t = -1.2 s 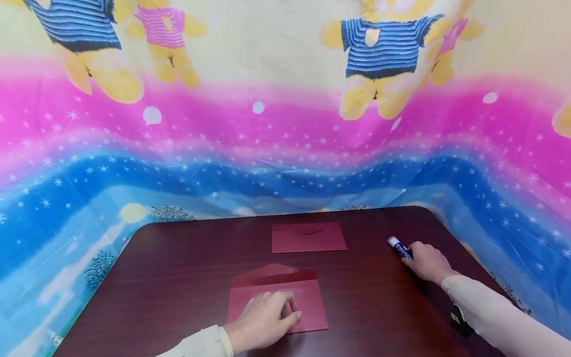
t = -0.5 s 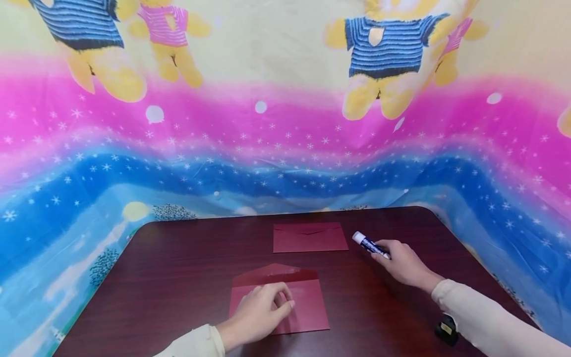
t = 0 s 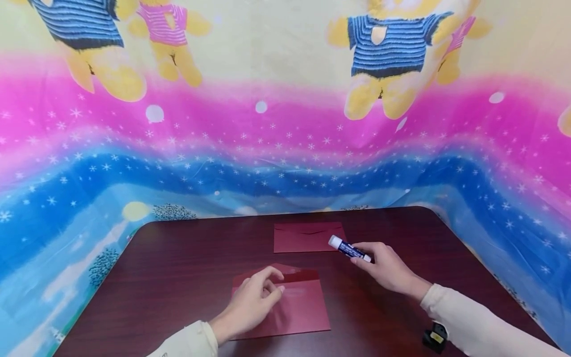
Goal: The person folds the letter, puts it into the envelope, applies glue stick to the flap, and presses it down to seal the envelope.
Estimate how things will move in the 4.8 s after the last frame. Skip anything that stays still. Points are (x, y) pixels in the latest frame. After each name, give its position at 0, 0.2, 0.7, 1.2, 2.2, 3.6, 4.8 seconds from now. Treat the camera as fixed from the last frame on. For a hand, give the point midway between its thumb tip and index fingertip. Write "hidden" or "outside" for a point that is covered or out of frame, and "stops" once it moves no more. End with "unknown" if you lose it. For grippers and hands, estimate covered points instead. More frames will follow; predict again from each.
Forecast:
blue and white glue stick: (351, 251) (342, 253) (323, 261) (304, 274) (297, 281) stops
clear plastic glue stick cap: (335, 241) (325, 245) (306, 254) (285, 269) (279, 276) (280, 274) hidden
left hand: (289, 285) (286, 279) (280, 263) (289, 266) (294, 281) (293, 276) (296, 283)
right hand: (354, 255) (346, 257) (325, 266) (304, 279) (293, 288) (299, 282) (297, 290)

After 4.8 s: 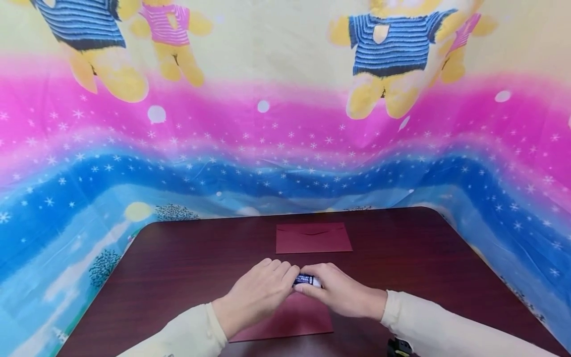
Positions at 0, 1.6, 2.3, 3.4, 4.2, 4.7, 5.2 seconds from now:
blue and white glue stick: (302, 280) (309, 273) (313, 268) (334, 274) (330, 267) (318, 265) (305, 266)
clear plastic glue stick cap: hidden (281, 269) hidden (198, 266) (198, 271) stops
left hand: (297, 284) (289, 275) unknown
right hand: (298, 292) (309, 282) (316, 274) (333, 279) (331, 271) (319, 272) (320, 274)

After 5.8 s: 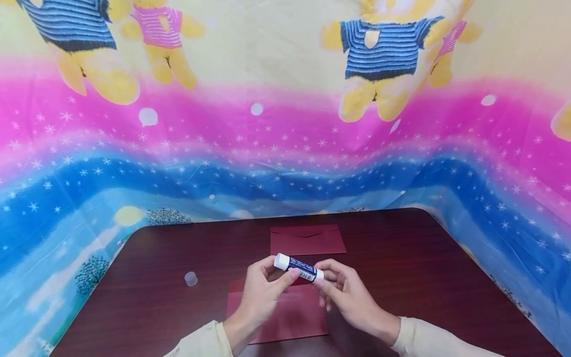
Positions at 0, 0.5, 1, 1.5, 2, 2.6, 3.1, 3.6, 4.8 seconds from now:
blue and white glue stick: (300, 269) (299, 269) (299, 269) (302, 275) (321, 266) (319, 266) (312, 266) (304, 269) (271, 284)
red envelope with open flap: (276, 308) (276, 308) (276, 308) (276, 308) (276, 308) (278, 307) (290, 302) stops
left hand: (301, 267) (301, 266) (301, 267) (305, 274) (265, 290) (248, 327) (262, 321) stops
right hand: (316, 278) (316, 278) (316, 278) (313, 274) (330, 266) (326, 262) (318, 261) (305, 266) (268, 288)

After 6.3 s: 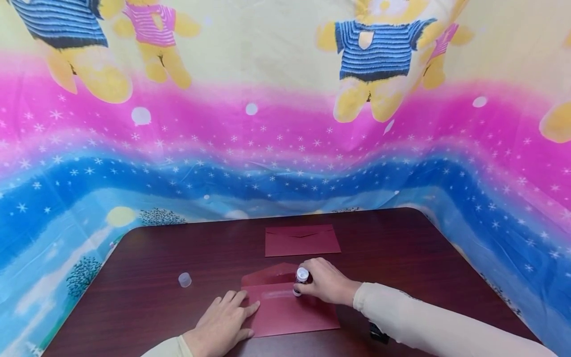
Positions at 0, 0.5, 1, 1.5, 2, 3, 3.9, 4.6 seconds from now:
blue and white glue stick: (301, 281) (314, 280) (315, 279) (310, 273) (279, 279) (273, 283) (298, 281) (314, 281)
right hand: (299, 287) (312, 285) (312, 285) (307, 277) (278, 285) (272, 290) (295, 288) (312, 286)

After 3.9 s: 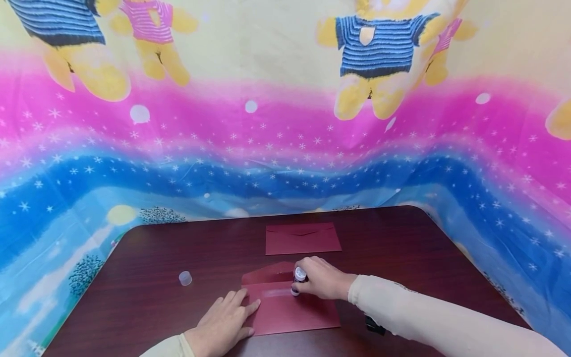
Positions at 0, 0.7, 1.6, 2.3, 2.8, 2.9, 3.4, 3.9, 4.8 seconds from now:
blue and white glue stick: (298, 280) (315, 280) (325, 268) (308, 262) (295, 264) (292, 260) (288, 258) (288, 260) (289, 263)
left hand: (260, 318) (260, 319) (261, 319) (285, 275) (295, 259) (291, 256) (288, 255) (289, 257) (289, 261)
right hand: (296, 287) (312, 285) (325, 268) (312, 259) (301, 264) (303, 264) (303, 273) stops

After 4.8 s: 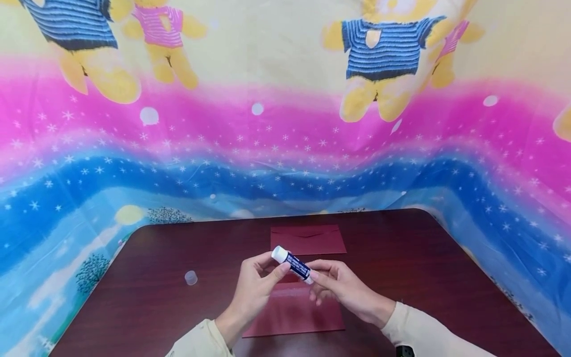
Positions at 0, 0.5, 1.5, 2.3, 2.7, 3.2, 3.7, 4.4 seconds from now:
blue and white glue stick: (294, 265) (295, 268) (304, 269) (307, 267) (307, 266) (305, 268) (298, 275) (297, 285)
clear plastic glue stick cap: (190, 278) (190, 278) (189, 275) (194, 268) (220, 269) (242, 270) (260, 277) (269, 287)
left hand: (294, 262) (293, 265) (198, 269) (205, 271) (226, 270) (249, 270) (267, 278) (277, 287)
right hand: (307, 278) (304, 283) (313, 281) (316, 279) (318, 275) (318, 271) (312, 278) (309, 289)

